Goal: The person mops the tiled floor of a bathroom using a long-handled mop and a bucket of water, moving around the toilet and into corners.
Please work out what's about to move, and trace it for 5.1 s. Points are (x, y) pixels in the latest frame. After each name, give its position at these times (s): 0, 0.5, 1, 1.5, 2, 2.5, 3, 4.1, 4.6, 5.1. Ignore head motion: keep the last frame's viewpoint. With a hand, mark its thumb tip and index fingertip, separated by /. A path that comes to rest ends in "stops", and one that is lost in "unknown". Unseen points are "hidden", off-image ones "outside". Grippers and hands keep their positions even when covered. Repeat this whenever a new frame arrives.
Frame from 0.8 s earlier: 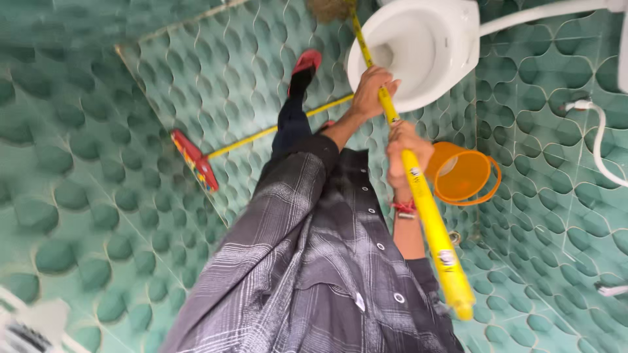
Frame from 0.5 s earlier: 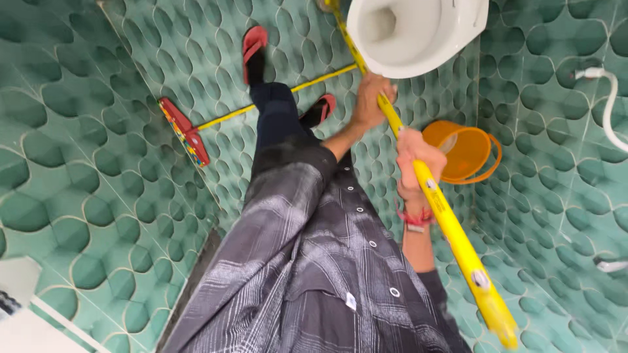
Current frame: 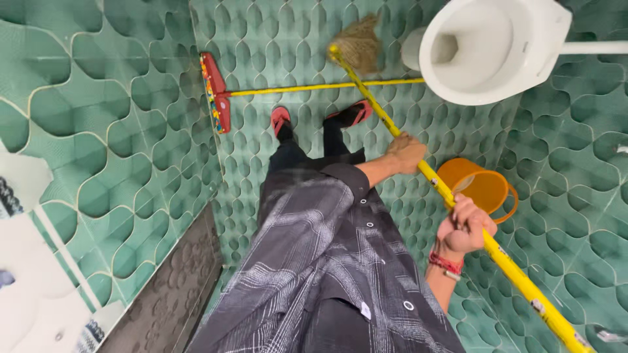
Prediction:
string mop with yellow handle: (402, 141) (297, 143) (327, 176) (431, 220) (438, 242) (354, 244) (310, 249) (218, 251) (221, 254) (223, 258)
red floor squeegee with yellow handle: (304, 88) (304, 88) (304, 88) (304, 88) (304, 88) (304, 88) (304, 88) (304, 88) (325, 91) (332, 94)
left hand: (413, 164)/(414, 157) (314, 130)/(309, 131) (333, 165)/(331, 162) (446, 208)/(440, 210) (446, 242)/(442, 240) (360, 219)/(352, 222) (323, 223)/(319, 229) (187, 267)/(203, 268) unknown
right hand: (474, 214)/(466, 229) (323, 175)/(329, 185) (355, 205)/(361, 213) (502, 302)/(495, 308) (467, 328)/(460, 335) (385, 297)/(390, 300) (331, 276)/(345, 280) (350, 105)/(343, 110) (390, 79)/(382, 85) (386, 80)/(380, 80)

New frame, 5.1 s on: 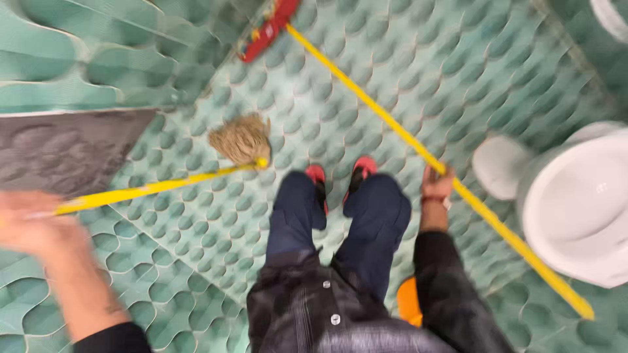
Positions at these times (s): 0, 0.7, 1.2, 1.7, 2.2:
string mop with yellow handle: (108, 198) (124, 223) (139, 257) (125, 222) (274, 279)
red floor squeegee with yellow handle: (397, 127) (222, 43) outside (7, 33) (17, 155)
left hand: (6, 200)/(28, 218) (141, 196)/(158, 215) (140, 213)/(159, 237) (138, 202)/(158, 219) (305, 249)/(303, 243)
right hand: (457, 161)/(450, 156) outside outside (86, 44)/outside (261, 330)/(284, 336)

